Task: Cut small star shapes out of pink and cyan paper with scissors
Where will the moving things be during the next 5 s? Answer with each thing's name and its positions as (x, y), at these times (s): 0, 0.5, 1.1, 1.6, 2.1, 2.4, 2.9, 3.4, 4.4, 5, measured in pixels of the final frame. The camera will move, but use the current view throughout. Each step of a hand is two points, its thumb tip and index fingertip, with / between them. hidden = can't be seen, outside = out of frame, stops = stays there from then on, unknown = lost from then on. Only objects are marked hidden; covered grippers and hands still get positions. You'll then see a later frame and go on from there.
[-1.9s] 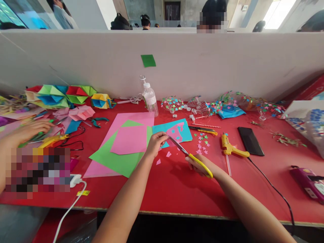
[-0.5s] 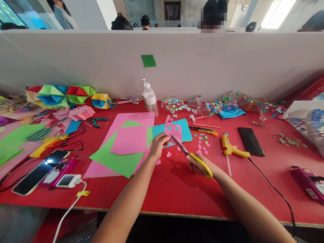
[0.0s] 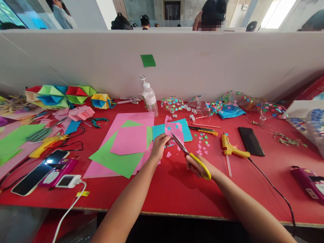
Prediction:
left hand: (171, 136)/(172, 141) (171, 135)/(172, 140) (171, 135)/(172, 141) (172, 136)/(173, 141) (166, 132)/(166, 138) (168, 134)/(167, 137) stops

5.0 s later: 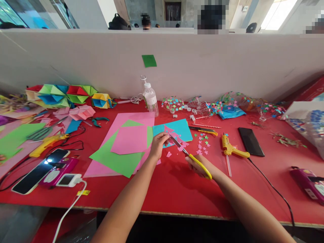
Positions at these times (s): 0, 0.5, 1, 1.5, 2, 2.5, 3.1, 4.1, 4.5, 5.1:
yellow-handled scissors: (189, 155) (189, 155) (189, 155) (189, 155) (189, 155) (192, 152) hidden (213, 140) (202, 139) (198, 153)
pink paper with star cutouts: (175, 138) (176, 137) (177, 137) (179, 136) (179, 136) (179, 137) hidden (194, 140) (183, 139) (169, 130)
left hand: (169, 135)/(169, 139) (169, 135)/(169, 139) (170, 135)/(170, 138) (170, 135)/(170, 139) (172, 136)/(171, 140) (172, 136)/(171, 139) (178, 139)/(177, 142) (189, 148)/(191, 143) (185, 145)/(184, 151) (173, 137)/(172, 140)

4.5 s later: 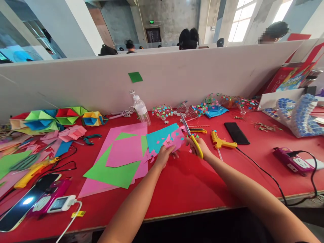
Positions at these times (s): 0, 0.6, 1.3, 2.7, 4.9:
yellow-handled scissors: (191, 136) (190, 150) (188, 151) stops
pink paper with star cutouts: (175, 140) (160, 134) (164, 134) (164, 134) (164, 137)
left hand: (177, 145)/(178, 151) (165, 139)/(165, 142) (167, 140)/(169, 144) (167, 140)/(167, 143) (163, 142)/(161, 145)
right hand: (184, 139)/(190, 146) (185, 155)/(197, 157) (183, 157)/(193, 162) stops

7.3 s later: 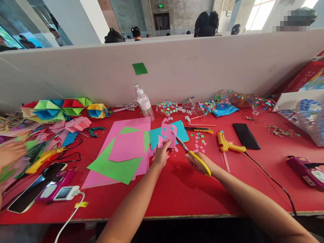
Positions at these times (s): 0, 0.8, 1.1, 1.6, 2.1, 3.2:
pink paper with star cutouts: (168, 135) (164, 128) (166, 131) (166, 132) (168, 133) (169, 133)
left hand: (171, 139)/(170, 145) (165, 137)/(162, 142) (165, 136)/(163, 139) (164, 137)/(161, 141) (165, 138)/(163, 142) (167, 138)/(169, 143)

